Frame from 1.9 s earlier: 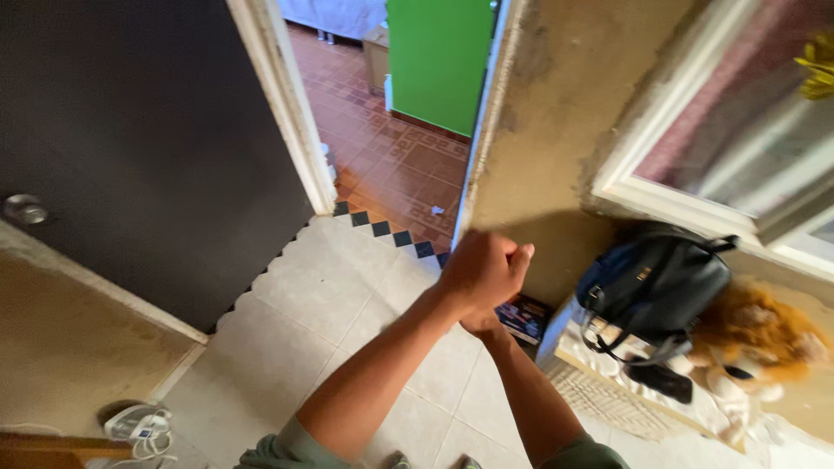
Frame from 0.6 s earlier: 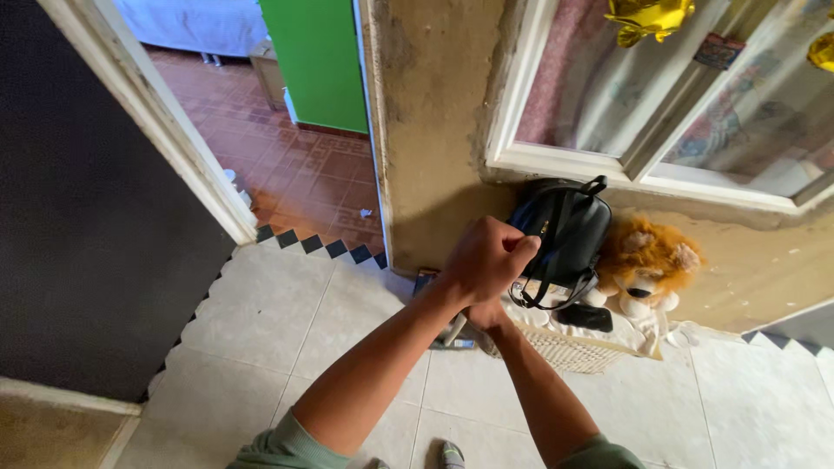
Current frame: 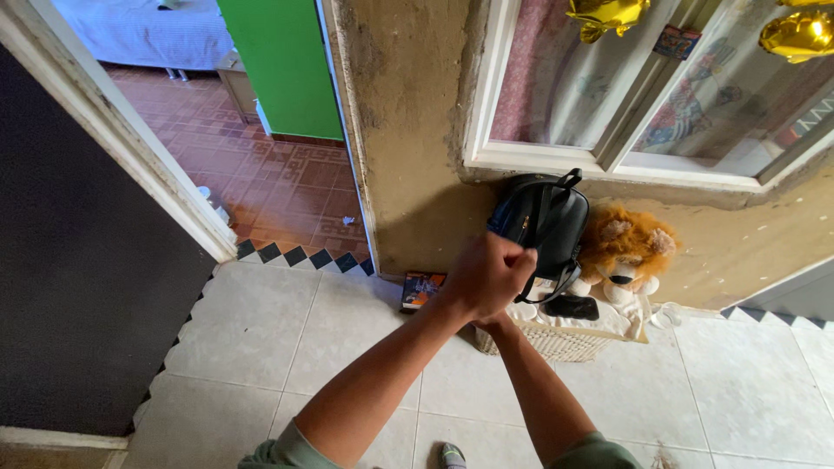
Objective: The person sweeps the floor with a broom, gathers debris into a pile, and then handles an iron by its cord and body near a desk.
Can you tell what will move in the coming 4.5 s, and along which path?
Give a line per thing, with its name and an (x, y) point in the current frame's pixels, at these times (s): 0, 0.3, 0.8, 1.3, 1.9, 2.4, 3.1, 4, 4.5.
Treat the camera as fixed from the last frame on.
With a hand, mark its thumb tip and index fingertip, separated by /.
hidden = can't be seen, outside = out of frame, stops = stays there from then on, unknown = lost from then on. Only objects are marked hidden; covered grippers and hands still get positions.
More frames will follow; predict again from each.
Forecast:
broom with wooden handle and blue-black head: (447, 334) (446, 344) (435, 349) (447, 354) (367, 350) (426, 364) (515, 384) outside outside
left hand: (532, 255)/(508, 280) (525, 245)/(494, 268) (518, 259)/(491, 284) (517, 274)/(493, 303) (500, 257)/(483, 280) (524, 261)/(498, 285) (609, 317)/(580, 343) (689, 411)/(636, 423) outside
right hand: (454, 293)/(452, 268) (443, 306)/(440, 291) (434, 306)/(433, 281) (443, 304)/(441, 280) (406, 298)/(400, 283) (416, 317)/(406, 297) (482, 330)/(468, 305) (528, 400)/(525, 359) (558, 424)/(555, 388)

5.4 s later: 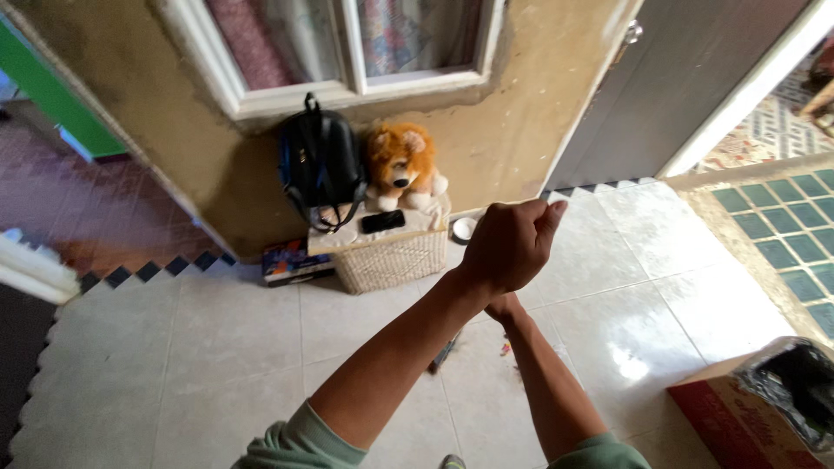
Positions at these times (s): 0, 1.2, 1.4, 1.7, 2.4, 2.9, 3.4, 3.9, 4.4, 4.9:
broom with wooden handle and blue-black head: (447, 349) (544, 352) (512, 338) (420, 290) (289, 259) (365, 280) (381, 287) (398, 294) (416, 301) (415, 298)
left hand: (564, 206)/(538, 235) (648, 225)/(613, 254) (615, 201)/(580, 237) (488, 139)/(463, 180) (394, 136)/(381, 160) (501, 201)/(482, 221) (588, 226)/(559, 250) (609, 256)/(575, 276) (573, 245)/(543, 266) (434, 155)/(419, 202)
right hand: (463, 276)/(464, 248) (522, 305)/(519, 275) (488, 295)/(484, 272) (408, 264)/(396, 247) (339, 217)/(335, 194) (426, 253)/(432, 229) (490, 282)/(487, 253) (520, 272)/(516, 250) (456, 280)/(466, 247) (391, 267)/(398, 269)

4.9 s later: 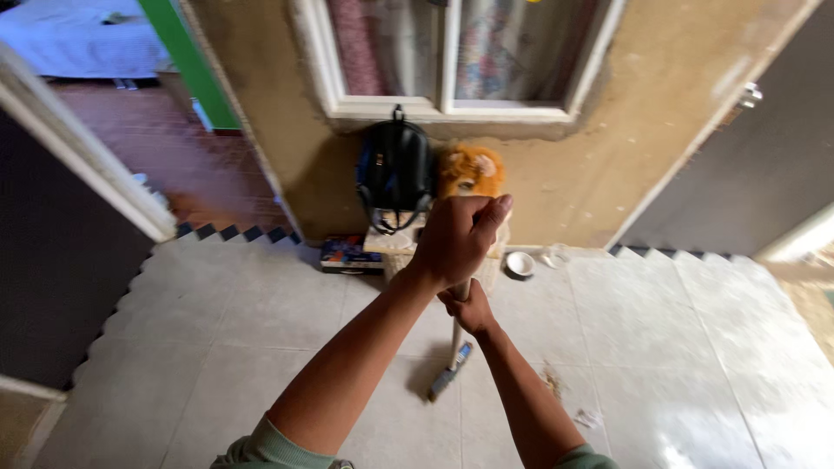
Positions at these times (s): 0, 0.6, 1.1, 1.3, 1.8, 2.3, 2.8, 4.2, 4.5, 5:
broom with wooden handle and blue-black head: (457, 332) (297, 273) (218, 200) (217, 187) (215, 158) (213, 133) (198, 124) (181, 148) (194, 188) (220, 188)
left hand: (508, 199)/(483, 240) (340, 130)/(329, 165) (236, 76)/(235, 121) (235, 62)/(232, 103) (242, 40)/(242, 75) (213, 26)/(218, 64) (202, 33)/(211, 70) (205, 35)/(208, 73) (242, 89)/(241, 113) (278, 104)/(277, 126)
right hand: (441, 295)/(448, 298) (314, 244)/(312, 224) (278, 196)/(282, 177) (277, 173)/(281, 157) (311, 124)/(297, 128) (284, 126)/(279, 138) (286, 119)/(272, 128) (260, 152)/(258, 151) (305, 156)/(291, 160) (283, 184)/(290, 162)

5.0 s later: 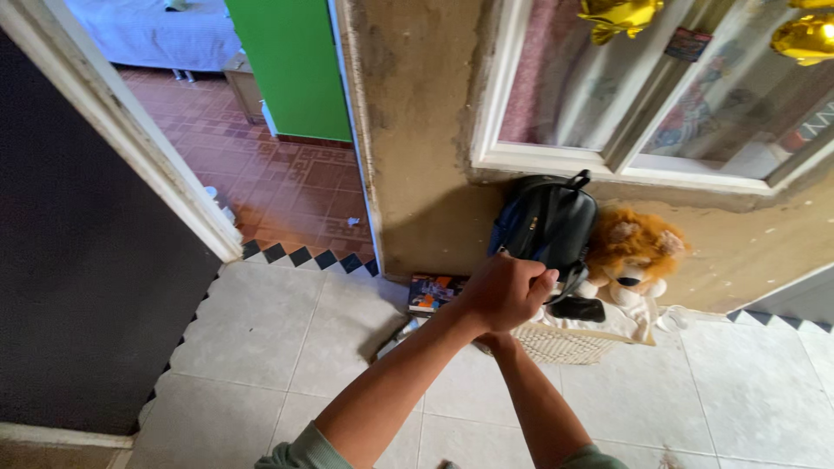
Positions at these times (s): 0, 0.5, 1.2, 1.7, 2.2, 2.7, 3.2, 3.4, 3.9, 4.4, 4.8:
broom with wooden handle and blue-black head: (407, 331) (428, 336) (432, 392) (445, 423) outside hidden hidden hidden outside outside outside
left hand: (555, 274)/(532, 292) (566, 308)/(547, 320) (551, 369)/(523, 388) (592, 432)/(565, 443) outside outside outside outside outside outside outside
right hand: (456, 309)/(461, 278) (495, 302)/(476, 285) (469, 362)/(472, 325) (506, 393)/(484, 377) (542, 404)/(520, 398) outside/(536, 435) outside/(554, 459) outside/(560, 452) outside/(599, 468) outside outside

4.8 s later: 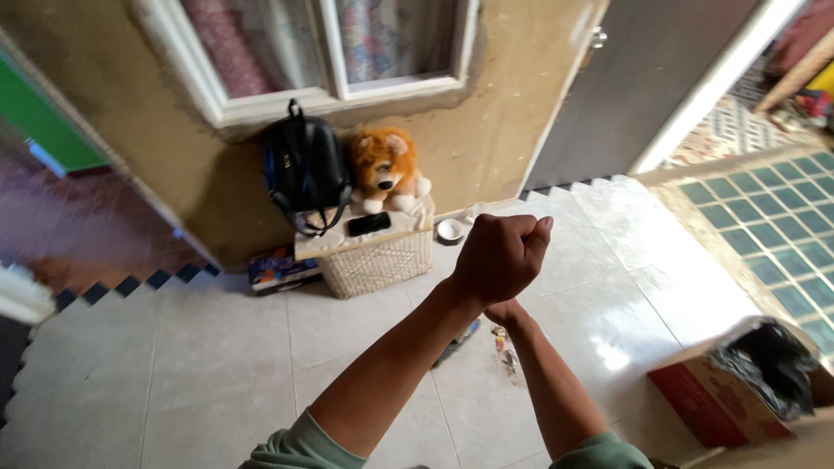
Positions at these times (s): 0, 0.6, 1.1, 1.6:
broom with wooden handle and blue-black head: (460, 339) (470, 261) (499, 238) (591, 191)
left hand: (548, 222)/(521, 252) (565, 160)/(531, 187) (555, 198)/(529, 209) (679, 112)/(652, 133)
right hand: (464, 292)/(462, 259) (471, 241)/(473, 216) (502, 243)/(507, 231) (548, 239)/(549, 237)

